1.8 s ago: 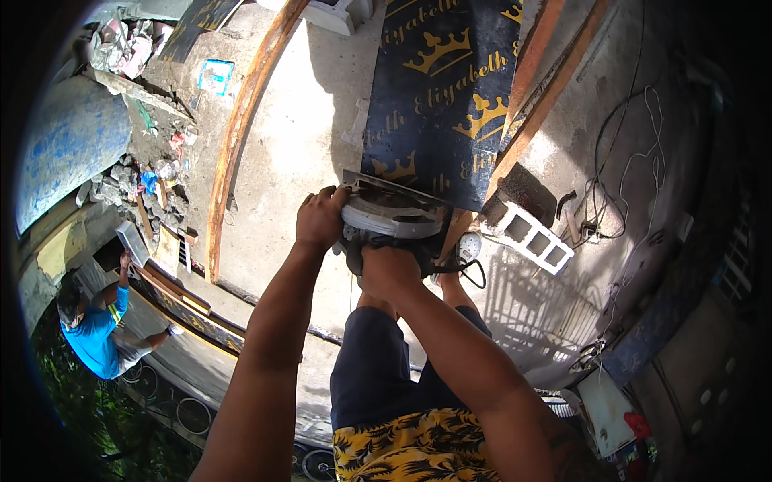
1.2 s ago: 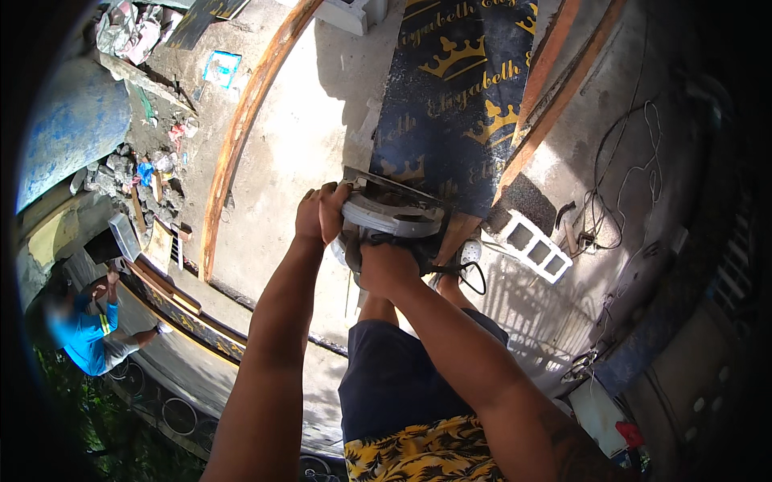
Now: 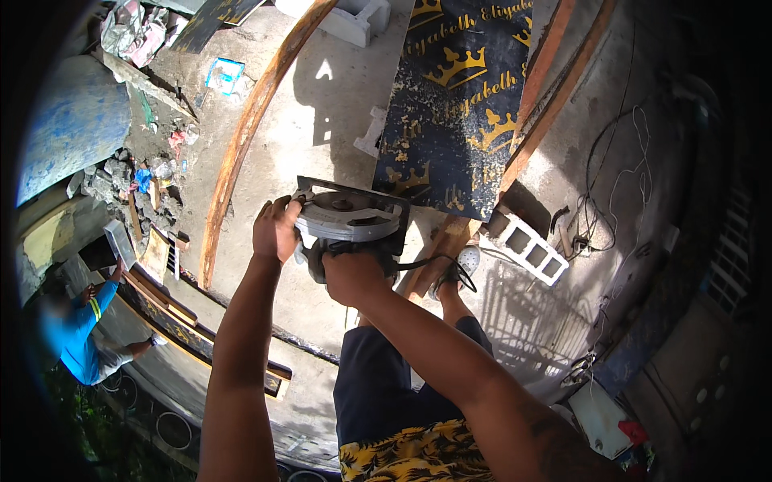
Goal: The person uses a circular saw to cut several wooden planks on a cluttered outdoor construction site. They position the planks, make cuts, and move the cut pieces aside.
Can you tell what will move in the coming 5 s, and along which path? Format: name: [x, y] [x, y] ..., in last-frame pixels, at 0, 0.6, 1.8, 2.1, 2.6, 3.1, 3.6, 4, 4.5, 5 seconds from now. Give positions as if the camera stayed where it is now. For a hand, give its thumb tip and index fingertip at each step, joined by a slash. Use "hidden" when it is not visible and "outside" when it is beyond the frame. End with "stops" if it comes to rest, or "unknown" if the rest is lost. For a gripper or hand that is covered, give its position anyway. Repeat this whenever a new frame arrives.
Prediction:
circular saw: [352, 229] [490, 307] [591, 348] [584, 350] [582, 339] [586, 336] [567, 348] [574, 374] [589, 372] [601, 346]
light wooden plank: hidden [370, 269] [370, 269] [370, 269] [368, 271] [343, 312] [345, 392] [434, 359] [555, 244] [552, 228]
left hand: [292, 226]/[298, 202] [437, 325]/[471, 295] [369, 287]/[341, 281] [342, 276]/[333, 276] [370, 294]/[345, 289] [334, 297]/[340, 304] [352, 384]/[349, 376] [417, 382]/[398, 369] [532, 275]/[524, 259] [532, 250]/[519, 242]
right hand: [336, 275]/[334, 269] [469, 368]/[471, 344] [596, 374]/[596, 372] [584, 373]/[585, 370] [584, 365]/[584, 354] [592, 355]/[594, 348] [569, 376]/[572, 365] [569, 393]/[572, 387] [584, 393]/[585, 387] [598, 364]/[599, 359]

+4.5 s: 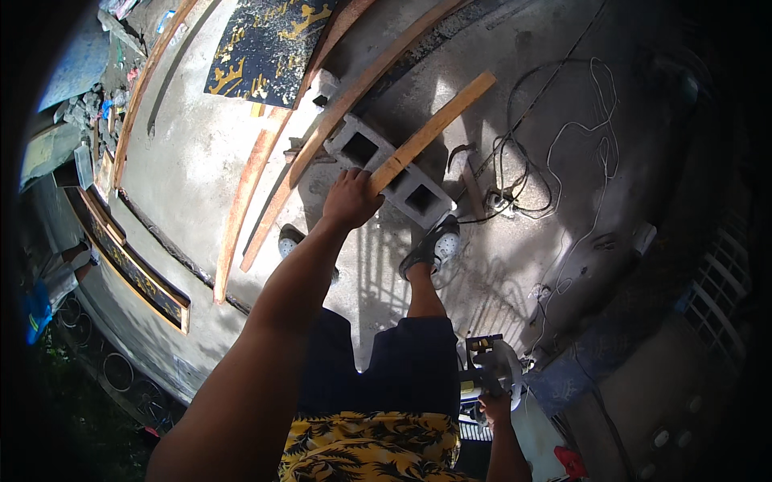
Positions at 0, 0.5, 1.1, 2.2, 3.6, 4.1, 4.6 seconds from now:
circular saw: [491, 371] [515, 339] [512, 317] [505, 261] [463, 209] [457, 195] [453, 200]
light wooden plank: [404, 154] [438, 156] [435, 154] [439, 140] [532, 114] stops
left hand: [377, 198]/[368, 176] [409, 184]/[394, 172] [400, 191]/[389, 175] [409, 187]/[387, 175] [417, 180]/[461, 167] [406, 160]/[440, 145] [413, 155]/[442, 149]
right hand: [478, 398]/[482, 391] [507, 363]/[510, 357] [504, 346]/[509, 340] [491, 310]/[497, 287] [427, 241]/[427, 235] [423, 215]/[422, 214] [412, 220]/[411, 220]

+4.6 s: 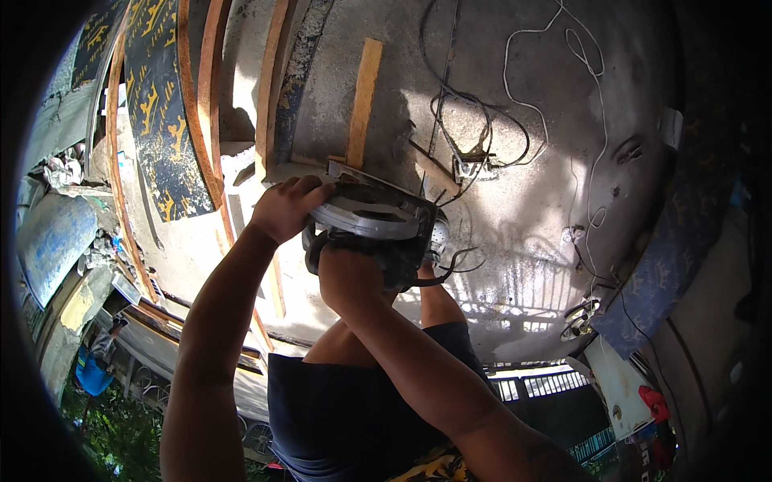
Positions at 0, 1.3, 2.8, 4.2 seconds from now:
circular saw: [372, 227] [373, 224] [367, 224] [514, 206]
left hand: [311, 204]/[333, 184] [316, 207]/[335, 187] [283, 247]/[240, 213] [357, 268]/[343, 254]
right hand: [333, 269]/[334, 268] [338, 270]/[339, 265] [367, 280]/[361, 252] [504, 217]/[528, 220]

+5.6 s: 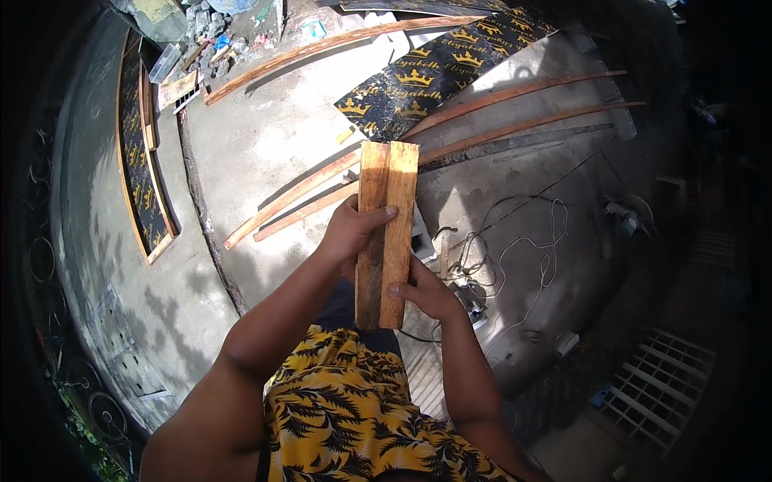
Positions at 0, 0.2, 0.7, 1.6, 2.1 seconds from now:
light wooden plank: [399, 235] [352, 274] [171, 311] [90, 302] [87, 284]
short darker wooden piece: [372, 235] [319, 279] [158, 320] [98, 310] [92, 289]
left hand: [394, 210]/[388, 198] [331, 247]/[333, 231] [133, 301]/[145, 280] [87, 294]/[90, 289] [82, 278]/[96, 276]
right hand: [388, 287]/[391, 254] [351, 333]/[351, 287] [196, 355]/[195, 310] [105, 326]/[109, 306] [94, 303]/[89, 266]

